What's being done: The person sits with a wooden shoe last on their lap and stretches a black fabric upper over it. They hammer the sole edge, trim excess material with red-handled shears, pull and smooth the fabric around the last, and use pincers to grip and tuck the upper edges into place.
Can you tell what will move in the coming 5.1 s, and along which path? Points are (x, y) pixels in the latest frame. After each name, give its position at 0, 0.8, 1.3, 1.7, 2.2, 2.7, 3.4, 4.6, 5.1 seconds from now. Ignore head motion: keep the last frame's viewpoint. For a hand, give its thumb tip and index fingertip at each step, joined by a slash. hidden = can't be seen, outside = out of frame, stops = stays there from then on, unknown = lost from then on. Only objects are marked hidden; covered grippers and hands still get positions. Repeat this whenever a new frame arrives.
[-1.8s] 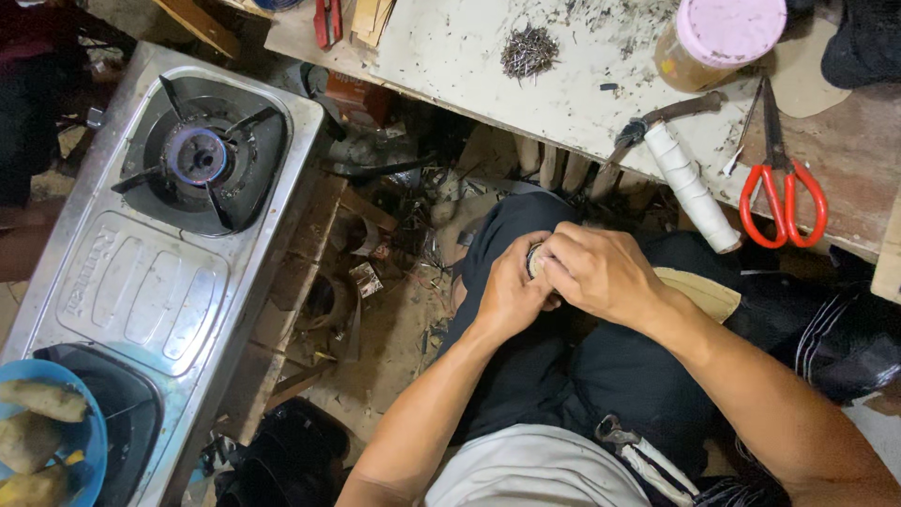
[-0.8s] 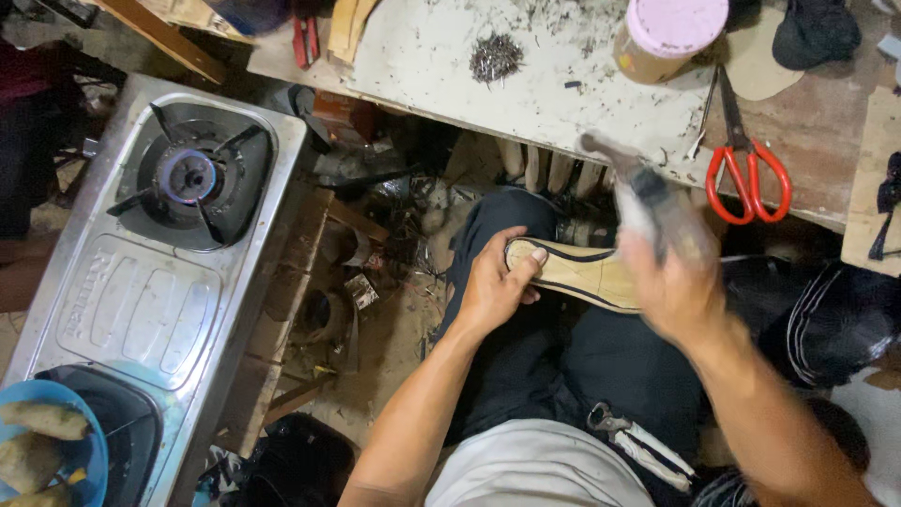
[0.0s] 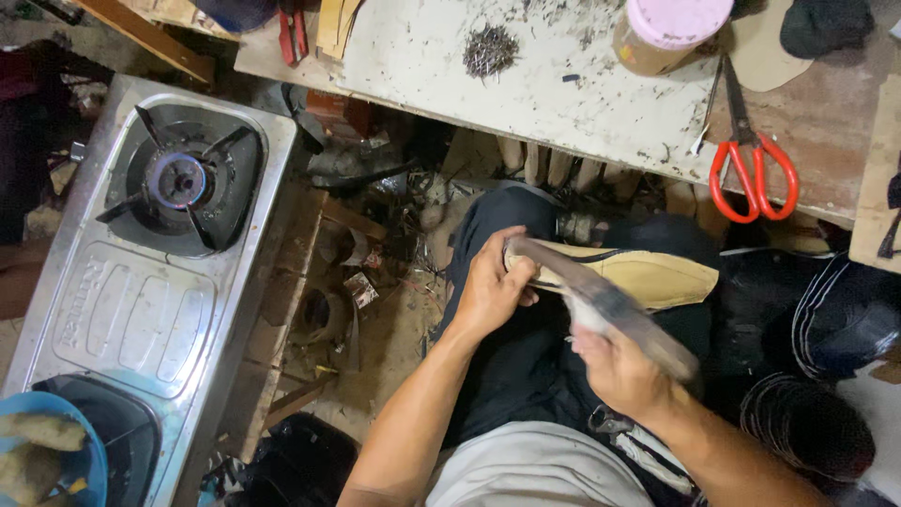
wooden shoe last with tan insole: (619, 275) (617, 284) (592, 272) (627, 339) (582, 384) (551, 361) (578, 344) (591, 325) (594, 332)
hammer with white wrapped handle: (602, 310) (632, 149) (648, 180) stops
left hand: (528, 264)/(524, 230) (538, 261)/(528, 237) (498, 296)/(484, 268) (563, 380)/(558, 327) (574, 374)/(576, 330) (538, 320)/(546, 299) (581, 290)/(580, 278) (612, 266)/(607, 262) (621, 275)/(614, 250)
right hand: (583, 325)/(582, 307) (642, 191)/(643, 152) (703, 306)/(768, 257) (632, 355)/(668, 300) (578, 396)/(606, 330) (567, 369)/(587, 330) (647, 300)/(661, 268) (502, 22)/(509, 28) (566, 108)/(567, 107)

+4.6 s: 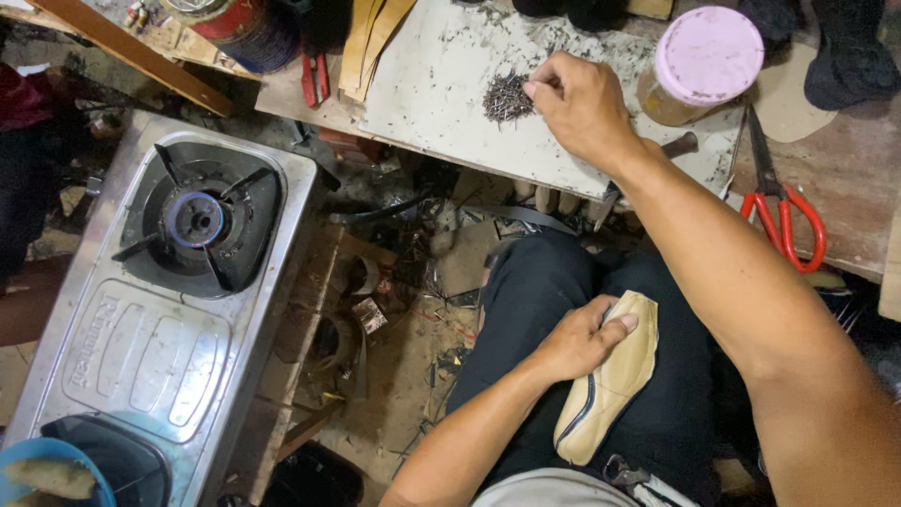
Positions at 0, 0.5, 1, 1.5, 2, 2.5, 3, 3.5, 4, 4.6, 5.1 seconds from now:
wooden shoe last with tan insole: (611, 377) (614, 386) (617, 392) (609, 378) (611, 377) (614, 396) (612, 398) (616, 391) (612, 378) (612, 388) (615, 397)
left hand: (633, 319)/(625, 311) (643, 329)/(633, 300) (646, 339)/(640, 318) (637, 323)/(632, 302) (635, 325)/(635, 308) (636, 359)/(640, 331) (638, 358)/(643, 332) (635, 352)/(640, 332) (637, 344)/(636, 322) (631, 351)/(631, 327) (639, 360)/(639, 336)
right hand: (525, 82)/(532, 86) (590, 168)/(590, 165) (620, 257)/(621, 251) (502, 73)/(504, 64) (526, 74)/(522, 76) (658, 348)/(650, 342) (643, 346)/(639, 342) (620, 221)/(625, 215) (497, 97)/(508, 101) (630, 237)/(629, 243) (649, 342)/(647, 348)

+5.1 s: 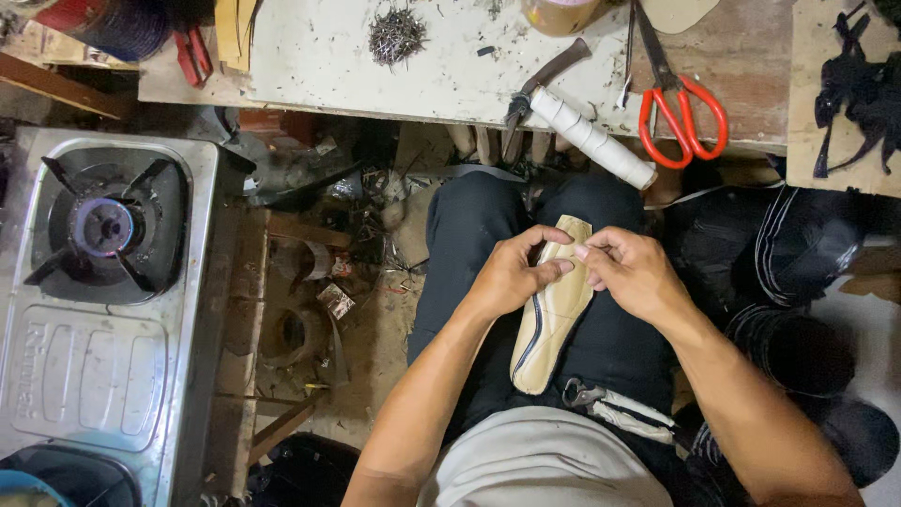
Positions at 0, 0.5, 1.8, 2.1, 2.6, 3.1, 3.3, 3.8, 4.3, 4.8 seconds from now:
wooden shoe last with tan insole: (553, 307) (553, 309) (554, 308) (553, 306) (554, 305) (544, 292) (482, 321) (459, 343) (482, 369) (491, 388)
hammer with white wrapped handle: (580, 132) (580, 132) (630, 299) (612, 295) (619, 284) (535, 98) (560, 120) stops
red-handled shears: (672, 87) (672, 87) (672, 87) (672, 87) (672, 87) (672, 87) (672, 87) (678, 82) (547, 358) (552, 366)
left hand: (569, 266)/(567, 243) (560, 263)/(564, 257) (568, 270)/(562, 255) (568, 278)/(554, 250) (569, 273)/(555, 236) (571, 294)/(535, 213) (465, 299)/(471, 244) (434, 287)/(436, 267) (434, 304)/(445, 282) (449, 333)/(460, 301)
right hand: (581, 250)/(582, 257) (566, 239)/(574, 235) (623, 327)/(626, 308) (614, 330)/(620, 304) (614, 307)/(619, 285) (554, 130)/(546, 90) (581, 114)/(592, 87) (680, 119)/(699, 76) (543, 386)/(552, 346) (553, 389)/(561, 370)

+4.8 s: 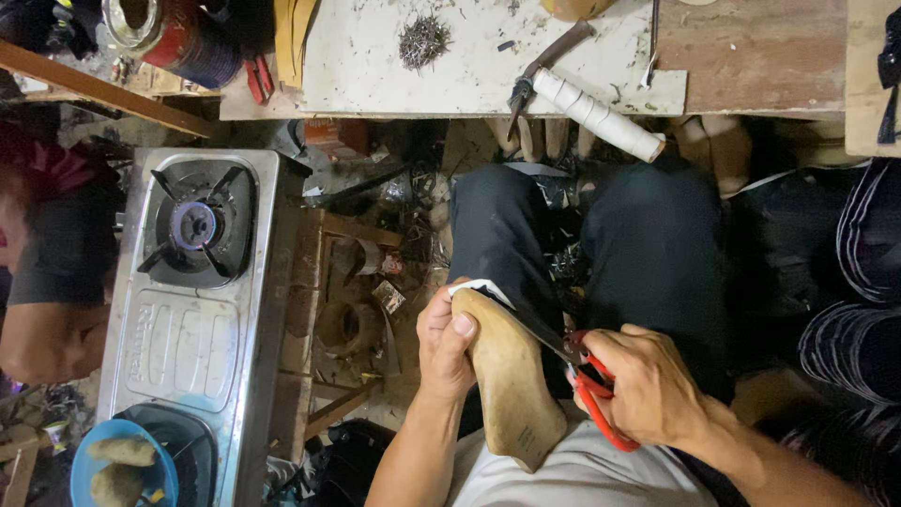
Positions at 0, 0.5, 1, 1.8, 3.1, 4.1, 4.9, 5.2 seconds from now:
wooden shoe last with tan insole: (508, 375) (521, 384) (538, 389) (512, 322) (403, 331) (405, 298) (413, 291) (420, 296)
red-handled shears: (574, 356) (587, 354) (602, 349) (735, 251) (607, 368) (581, 347) (558, 333) (558, 333)
left hand: (466, 318)/(480, 289) (490, 331)/(506, 304) (519, 343)/(532, 320) (582, 342)/(567, 283) (508, 364)/(500, 326) (478, 327)/(480, 287) (459, 313)/(472, 287) (470, 320)/(483, 292)
right hand: (576, 381)/(585, 361) (588, 378)/(586, 342) (608, 376)/(612, 346) (662, 272)/(641, 263) (610, 384)/(634, 375) (570, 372)/(585, 333) (550, 353)/(571, 325) (550, 351)/(568, 325)

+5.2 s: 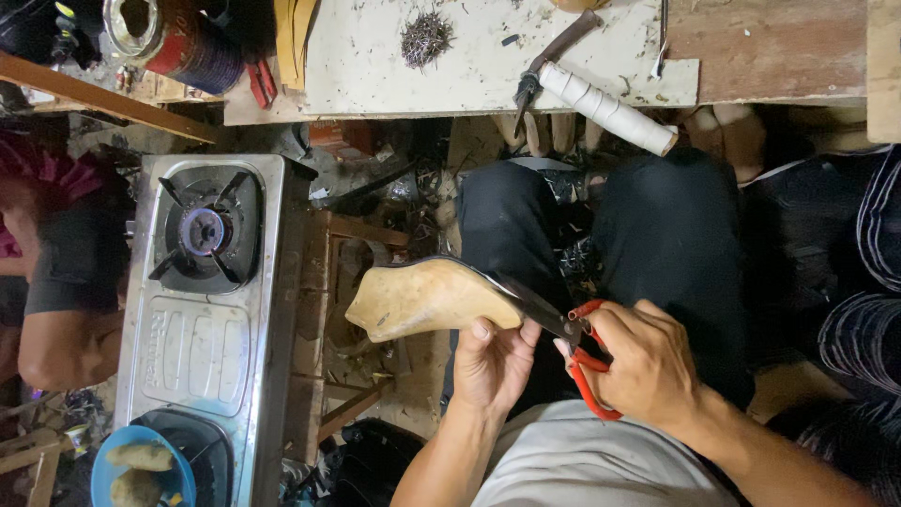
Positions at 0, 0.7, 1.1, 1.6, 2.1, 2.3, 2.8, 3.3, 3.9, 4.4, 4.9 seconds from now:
wooden shoe last with tan insole: (429, 299) (503, 360) (550, 351) (562, 339) (524, 323) (513, 296) outside outside outside stops
red-handled shears: (572, 332) (771, 47) (791, 60) stops
left hand: (481, 322)/(493, 292) (505, 299)/(494, 283) (530, 303)/(547, 293) (529, 324)/(553, 286) (455, 263)/(485, 252) (428, 226)/(465, 214) (555, 251)/(557, 236) (570, 241)/(571, 228) (554, 221)/(558, 206) (519, 206)/(516, 187) (516, 205)/(511, 190)
right hand: (564, 351)/(582, 324) (759, 79)/(808, 51) (571, 387)/(542, 317) (566, 385)/(555, 295) (561, 421)/(573, 323) (562, 387)/(569, 339) outside unknown

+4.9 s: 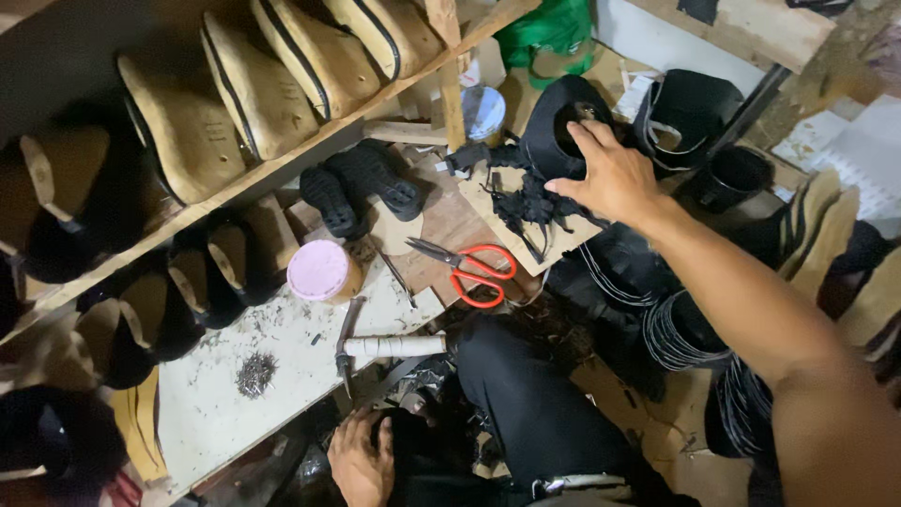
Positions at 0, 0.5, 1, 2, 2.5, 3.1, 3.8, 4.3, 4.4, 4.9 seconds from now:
black fabric shoe upper: (566, 124) (583, 97) (454, 251) outside outside outside outside stops
wooden shoe last with tan insole: (180, 130) (180, 130) (180, 130) (180, 130) (180, 130) (180, 130) (180, 130) (134, 115) (161, 159) (370, 380)
left hand: (387, 417)/(378, 408) (381, 420)/(372, 410) (477, 428)/(459, 393) outside unknown
right hand: (550, 185)/(571, 123) (628, 142)/(629, 121) (519, 352)/(512, 339) (428, 400)/(421, 392) (422, 409)/(413, 399) (465, 414)/(450, 404) (265, 208)/(216, 189) (223, 178)/(162, 145) (282, 224)/(231, 195) (448, 386)/(433, 379)

